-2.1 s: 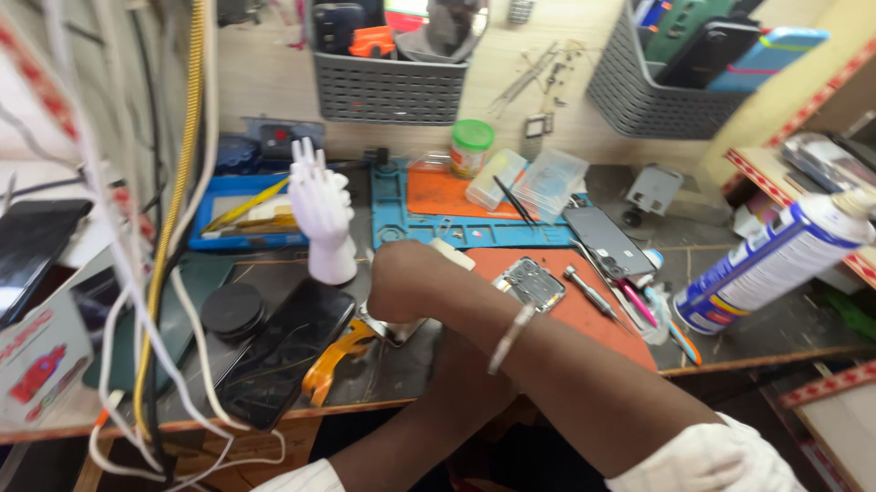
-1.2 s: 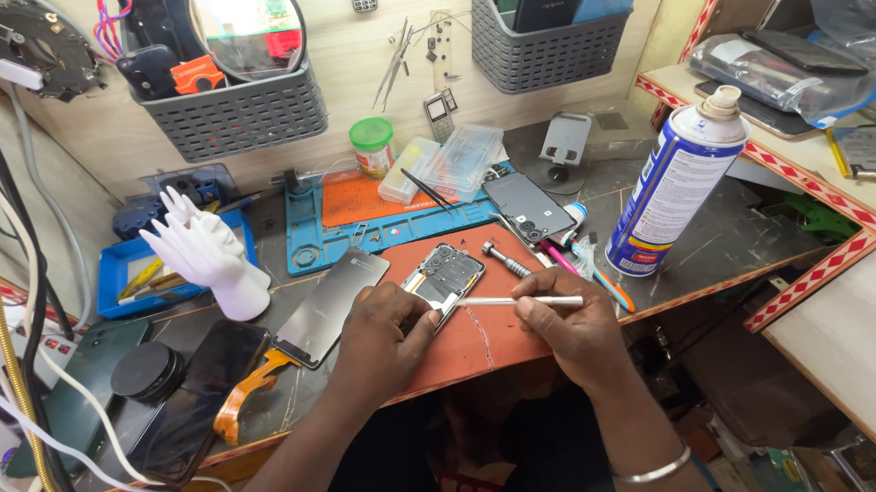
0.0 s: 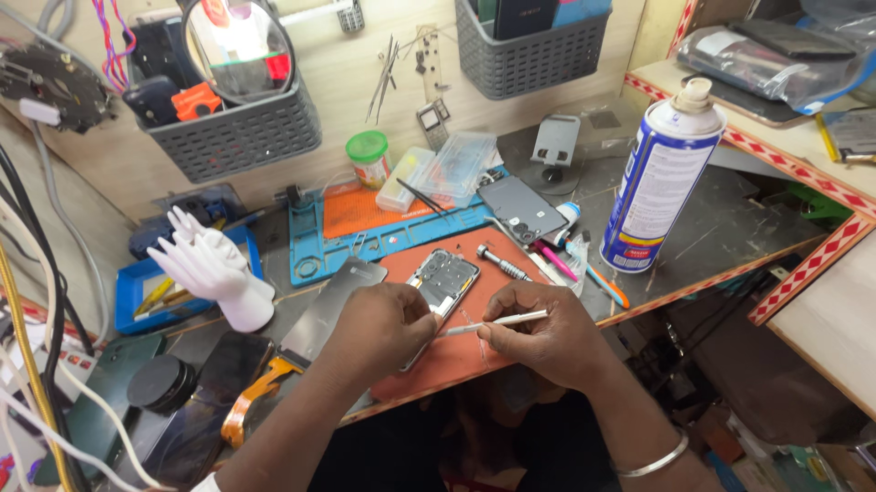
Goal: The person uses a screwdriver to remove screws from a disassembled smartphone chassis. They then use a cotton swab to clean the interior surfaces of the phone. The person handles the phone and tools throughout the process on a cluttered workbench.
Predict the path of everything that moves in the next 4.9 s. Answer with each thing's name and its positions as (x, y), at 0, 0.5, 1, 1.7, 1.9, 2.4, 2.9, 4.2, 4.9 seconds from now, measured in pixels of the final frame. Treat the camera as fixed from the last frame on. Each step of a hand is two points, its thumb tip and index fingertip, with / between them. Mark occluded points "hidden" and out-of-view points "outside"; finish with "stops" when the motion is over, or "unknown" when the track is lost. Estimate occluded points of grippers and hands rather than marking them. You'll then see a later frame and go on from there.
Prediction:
opened smartphone chassis: (435, 294) (437, 296) (438, 292) (437, 291) (437, 291) (440, 292) (434, 286) (418, 309) (418, 309)
thin silver precision knife: (498, 323) (494, 313) (494, 311) (505, 316) (497, 322) (497, 322) (480, 299) (493, 310) (494, 311)
left hand: (433, 321)/(421, 323) (434, 315)/(417, 324) (436, 311)/(419, 320) (436, 307)/(421, 319) (436, 307)/(421, 318) (435, 307)/(422, 316) (433, 315)/(418, 316) (316, 449)/(311, 438) (305, 437)/(293, 433)
right hand: (483, 331)/(488, 327) (479, 323)/(490, 318) (480, 321)/(488, 320) (487, 318)/(495, 320) (482, 324)/(490, 329) (484, 322)/(491, 323) (462, 310)/(452, 292) (458, 332)/(456, 307) (462, 332)/(457, 303)

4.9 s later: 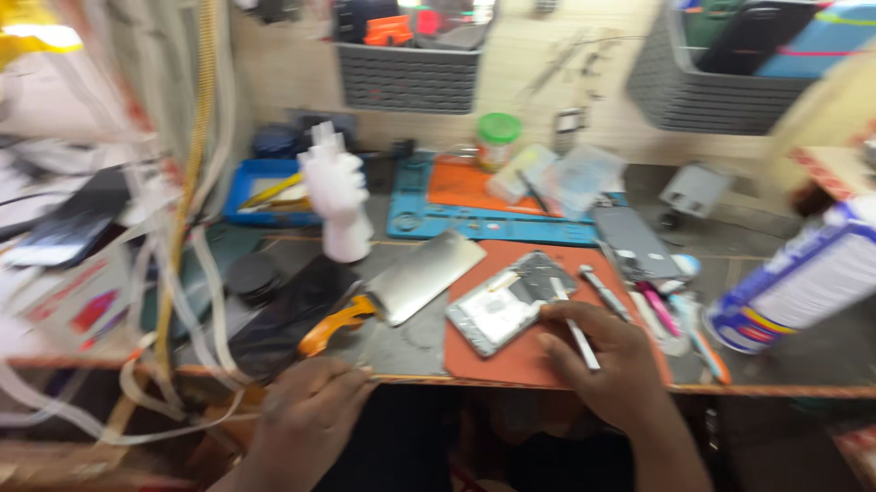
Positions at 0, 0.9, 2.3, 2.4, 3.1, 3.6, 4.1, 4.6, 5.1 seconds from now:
opened smartphone chassis: (511, 303) (511, 303) (529, 302) (535, 280) (537, 290) (538, 299) (540, 285) (541, 271) (538, 289)
thin silver precision knife: (576, 332) (646, 306) (592, 301) (588, 300) (586, 324) stops
white and blue glue tube: (684, 267) (684, 267) (684, 267) (684, 267) (684, 267) (663, 258) (659, 266) (670, 317) (670, 304)
left hand: (369, 384)/(362, 376) (367, 390)/(376, 365) (544, 261)/(520, 269) (539, 239)/(526, 256) (543, 263)/(542, 251) (546, 267)/(541, 255) (544, 257)/(550, 250) (549, 240)/(552, 235) (555, 257)/(557, 252)
right hand: (546, 341)/(548, 312) (618, 309)/(610, 297) (574, 328)/(595, 308) (570, 330)/(593, 311) (633, 299)/(655, 282) (633, 268)/(668, 245) (650, 309)/(695, 259) (652, 348)/(666, 334) (680, 350)/(658, 318)

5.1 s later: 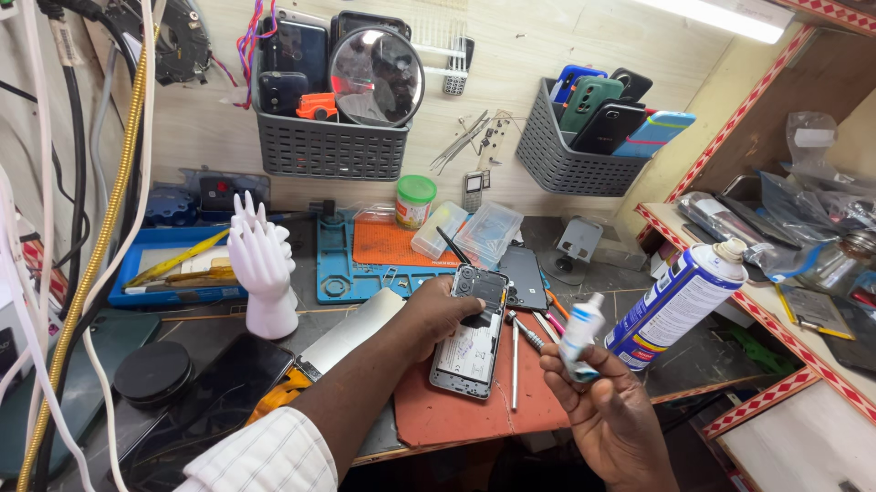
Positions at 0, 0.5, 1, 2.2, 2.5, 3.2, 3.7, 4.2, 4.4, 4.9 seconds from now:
white and blue glue tube: (582, 335) (543, 324) (522, 269) (510, 262) (516, 264) (541, 277) (548, 286) (542, 307) (540, 318) (533, 352)
right hand: (596, 373)/(574, 348) (552, 332)/(561, 319) (527, 271)/(527, 265) (506, 262)/(517, 264) (511, 264)/(524, 267) (533, 277)/(544, 280) (541, 285)/(551, 290) (537, 308)/(553, 312) (537, 316)/(549, 319) (529, 352)/(547, 354)

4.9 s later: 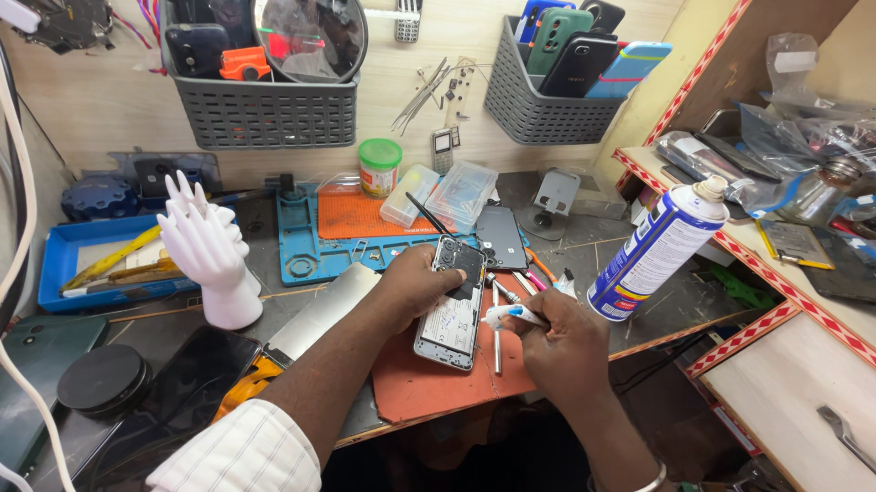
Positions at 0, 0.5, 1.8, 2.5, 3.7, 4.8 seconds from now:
white and blue glue tube: (511, 317) (504, 360) (471, 239) (471, 267) (461, 283) (461, 350)
left hand: (463, 276)/(463, 274) (461, 277)/(458, 274) (423, 216)/(463, 255) (425, 215)/(458, 258) stops
right hand: (508, 316)/(527, 317) (506, 358)/(521, 355) (475, 241)/(478, 233) (476, 269)/(477, 257) (471, 287)/(469, 275) (468, 352)/(470, 336)

